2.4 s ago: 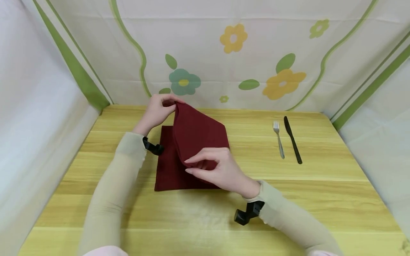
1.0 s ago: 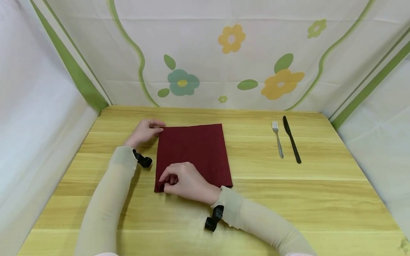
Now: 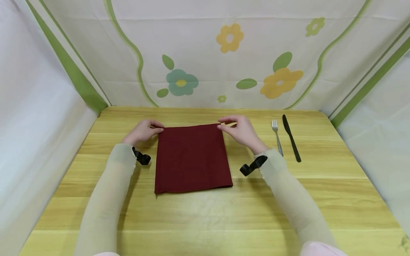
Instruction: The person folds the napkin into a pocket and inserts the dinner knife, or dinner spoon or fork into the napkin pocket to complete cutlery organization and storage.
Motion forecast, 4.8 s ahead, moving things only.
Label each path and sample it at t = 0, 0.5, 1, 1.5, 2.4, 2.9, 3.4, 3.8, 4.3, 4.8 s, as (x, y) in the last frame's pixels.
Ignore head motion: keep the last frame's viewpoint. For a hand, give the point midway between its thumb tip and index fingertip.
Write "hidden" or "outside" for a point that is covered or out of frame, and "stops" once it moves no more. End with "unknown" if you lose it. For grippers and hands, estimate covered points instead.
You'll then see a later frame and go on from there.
dark red cloth napkin: (193, 157) (193, 157) (194, 157) (200, 160) (217, 141) stops
left hand: (161, 128) (163, 127) (167, 125) (178, 126) (191, 107) (187, 108) (187, 125) (189, 144) (191, 167) (189, 169)
right hand: (217, 124) (216, 125) (221, 129) (231, 132) (246, 112) (242, 112) (244, 127) (245, 146) (246, 163) (249, 165)

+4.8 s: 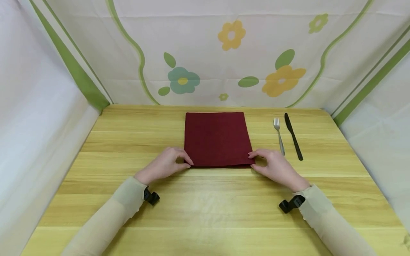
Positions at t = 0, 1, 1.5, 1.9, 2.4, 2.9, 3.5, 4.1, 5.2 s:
left hand: (190, 167) (189, 169) (187, 169) (187, 169) (188, 177) (192, 171) (190, 130) (190, 117) (191, 121)
right hand: (251, 163) (252, 167) (252, 167) (253, 170) (255, 177) (256, 175) (255, 166) (255, 168) (254, 173)

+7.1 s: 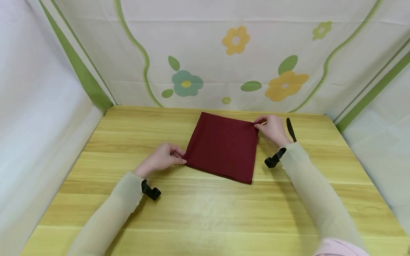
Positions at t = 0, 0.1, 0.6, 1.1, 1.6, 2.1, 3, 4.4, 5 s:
left hand: (184, 160) (185, 162) (186, 171) (185, 160) (187, 146) (186, 148) (221, 169) (240, 175) (252, 174)
right hand: (256, 124) (254, 122) (247, 118) (249, 117) (255, 128) (257, 157) (261, 173) (257, 171) (255, 168)

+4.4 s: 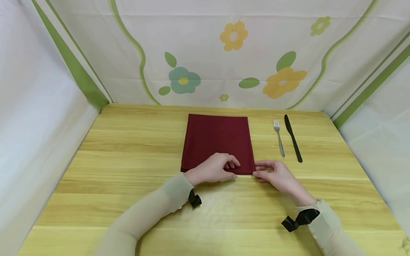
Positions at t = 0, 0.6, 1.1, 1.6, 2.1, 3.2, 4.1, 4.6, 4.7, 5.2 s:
left hand: (239, 173) (250, 172) (250, 169) (249, 168) (248, 166) (201, 118) (193, 112) (186, 112) (185, 113) (184, 133)
right hand: (255, 169) (254, 166) (252, 166) (252, 167) (255, 169) (259, 171) (258, 172) (261, 166) (263, 162) (263, 144)

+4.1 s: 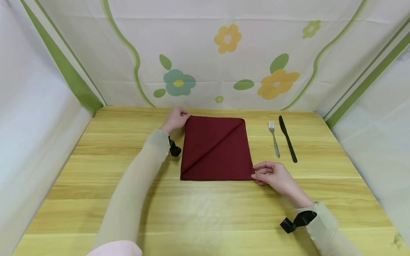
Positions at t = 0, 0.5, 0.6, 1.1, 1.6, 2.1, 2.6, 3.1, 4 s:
left hand: (189, 114) (182, 114) (181, 115) (180, 135) (178, 154) (182, 174) (181, 176) (179, 177) (174, 182)
right hand: (254, 173) (257, 167) (258, 163) (258, 145) (256, 132) (253, 124) (247, 118) (244, 121) (242, 122)

